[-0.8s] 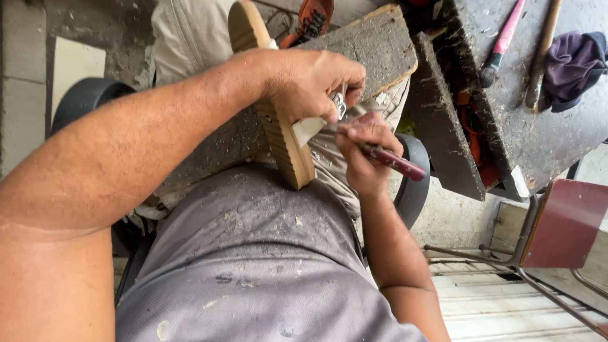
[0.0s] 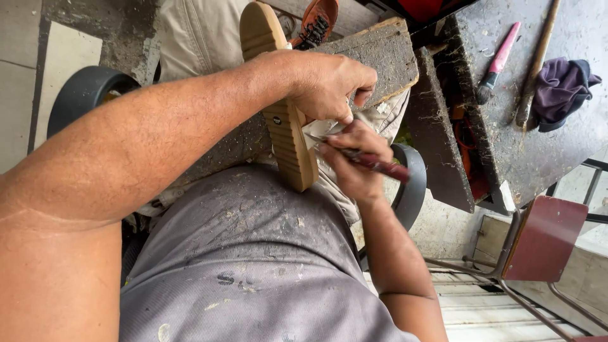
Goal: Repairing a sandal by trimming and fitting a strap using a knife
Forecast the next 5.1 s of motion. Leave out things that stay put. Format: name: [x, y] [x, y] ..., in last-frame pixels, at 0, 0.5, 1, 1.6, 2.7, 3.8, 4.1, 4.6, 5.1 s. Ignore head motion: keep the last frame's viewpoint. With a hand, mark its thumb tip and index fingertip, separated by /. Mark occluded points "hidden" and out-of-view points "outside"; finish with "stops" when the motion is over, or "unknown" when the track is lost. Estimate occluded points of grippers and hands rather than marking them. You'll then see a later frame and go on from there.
tan-soled sandal with white straps: [279, 103] [282, 100] [286, 104] [289, 110] [291, 114] [292, 105] [286, 108] [281, 106] [282, 101]
knife with dark red handle: [365, 160] [389, 187] [342, 158] [329, 157] [311, 188] [335, 179] [354, 190] [355, 176] [352, 181]
left hand: [345, 121]/[354, 106] [334, 113]/[352, 99] [330, 110]/[350, 106] [335, 112]/[353, 108] [343, 117]/[354, 97] [348, 113]/[370, 100] [331, 117]/[360, 99] [324, 100]/[351, 99] [317, 113]/[335, 87]
right hand: [321, 144]/[330, 142] [352, 178]/[358, 153] [323, 137]/[335, 137] [318, 135]/[331, 141] [291, 169]/[307, 184] [317, 158]/[335, 167] [327, 170]/[334, 149] [328, 168]/[333, 155] [322, 165]/[321, 153]

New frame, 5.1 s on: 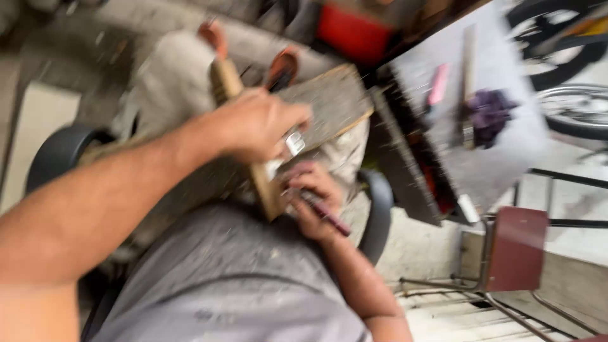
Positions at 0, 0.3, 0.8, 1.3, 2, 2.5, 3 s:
tan-soled sandal with white straps: [252, 143] [247, 137] [247, 139] [247, 138] [248, 140] [245, 138] [215, 154]
knife with dark red handle: [320, 209] [334, 190] [331, 176] [326, 176] [333, 175] [336, 199] [288, 170]
left hand: [284, 150]/[298, 127] [279, 146]/[294, 130] [281, 148]/[291, 133] [272, 138]/[291, 133] [276, 139]/[293, 130] [274, 137]/[285, 126] [171, 211]/[148, 133]
right hand: [291, 197]/[290, 186] [298, 174]/[302, 171] [297, 173]/[302, 169] [292, 174]/[298, 171] [298, 174]/[306, 173] [291, 201]/[300, 208] [276, 190]/[269, 169]

